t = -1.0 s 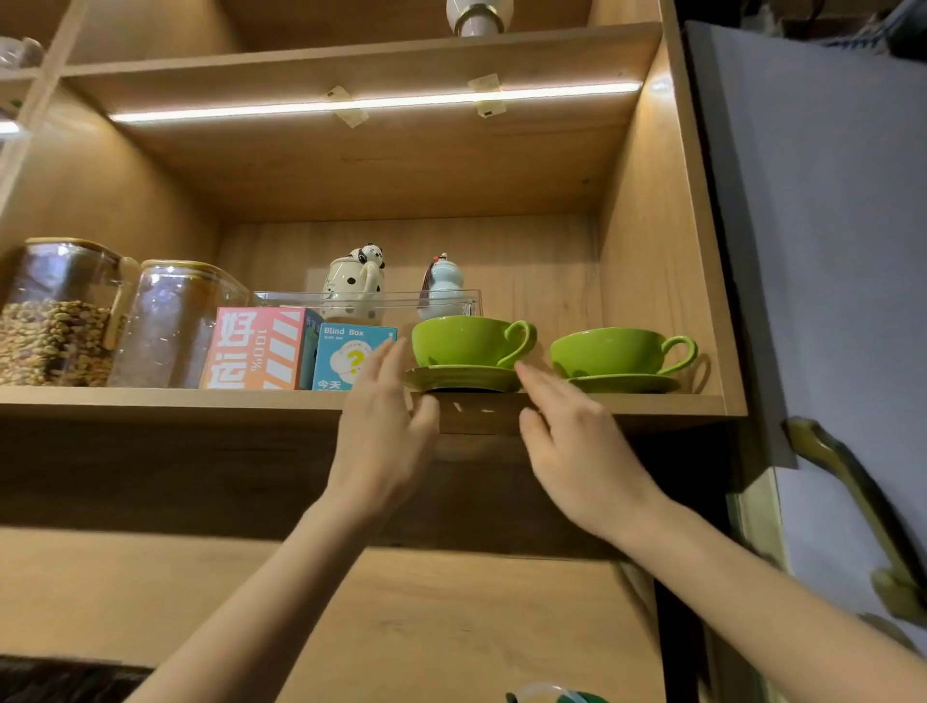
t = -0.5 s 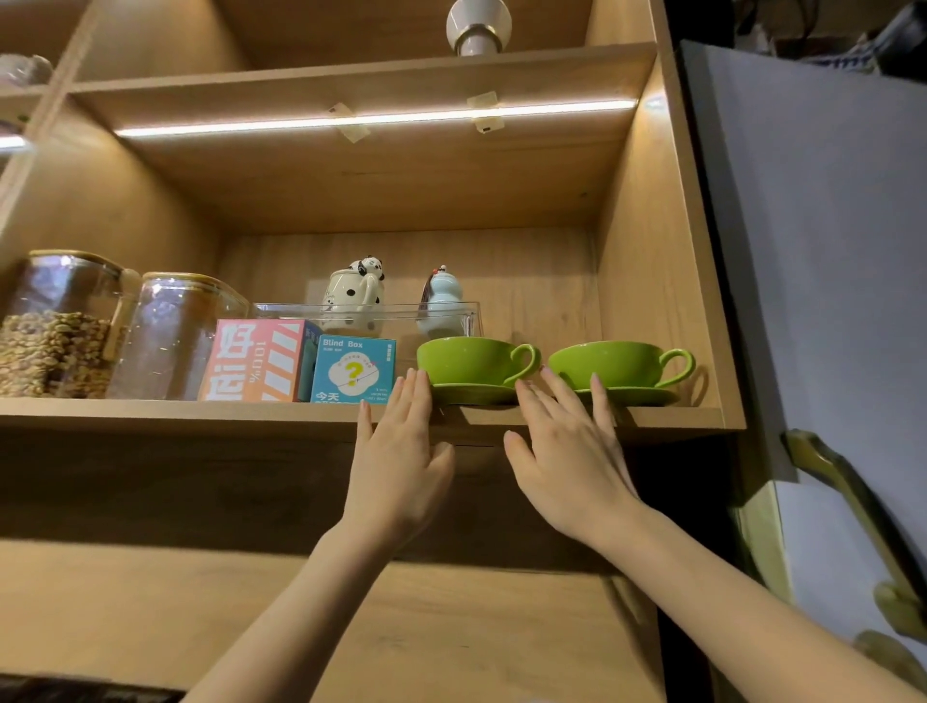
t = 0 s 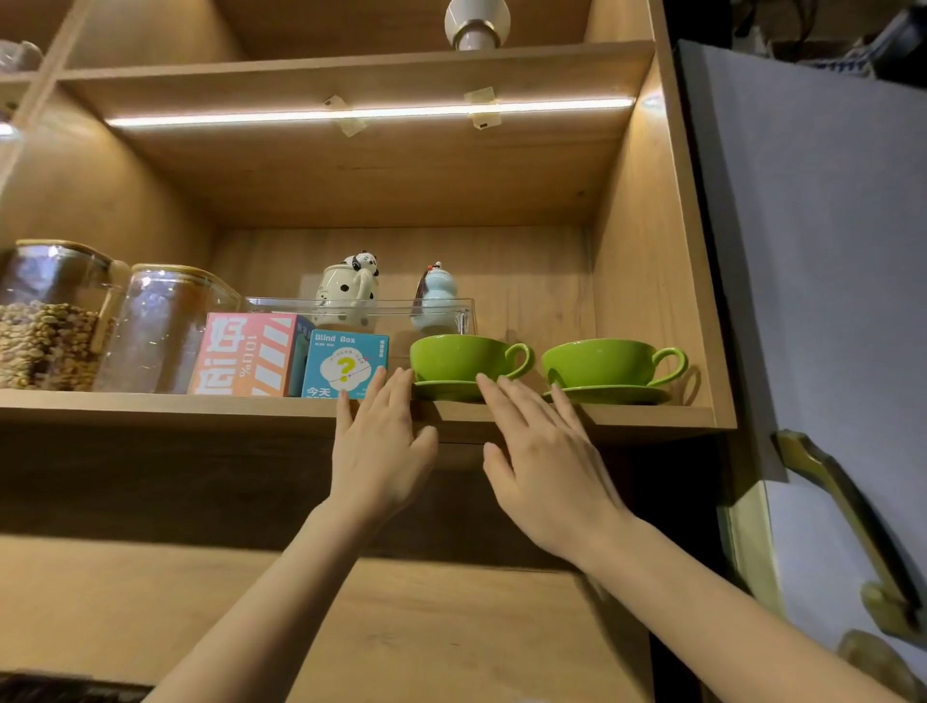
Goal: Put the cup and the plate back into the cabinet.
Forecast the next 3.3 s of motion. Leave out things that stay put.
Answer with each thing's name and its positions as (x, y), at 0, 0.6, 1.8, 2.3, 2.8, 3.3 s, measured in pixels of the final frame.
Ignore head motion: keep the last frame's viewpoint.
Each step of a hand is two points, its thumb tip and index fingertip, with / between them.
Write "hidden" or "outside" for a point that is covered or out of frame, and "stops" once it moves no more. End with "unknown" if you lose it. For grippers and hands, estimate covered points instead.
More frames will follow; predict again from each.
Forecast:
left hand: (431, 412)/(410, 353) (438, 416)/(429, 355) (543, 440)/(536, 352) (592, 430)/(572, 369) (599, 436)/(594, 358) (584, 448)/(566, 362)
right hand: (478, 430)/(472, 358) (480, 418)/(482, 358) (597, 430)/(599, 378) (633, 436)/(628, 362) (648, 433)/(644, 369) (645, 434)/(648, 371)

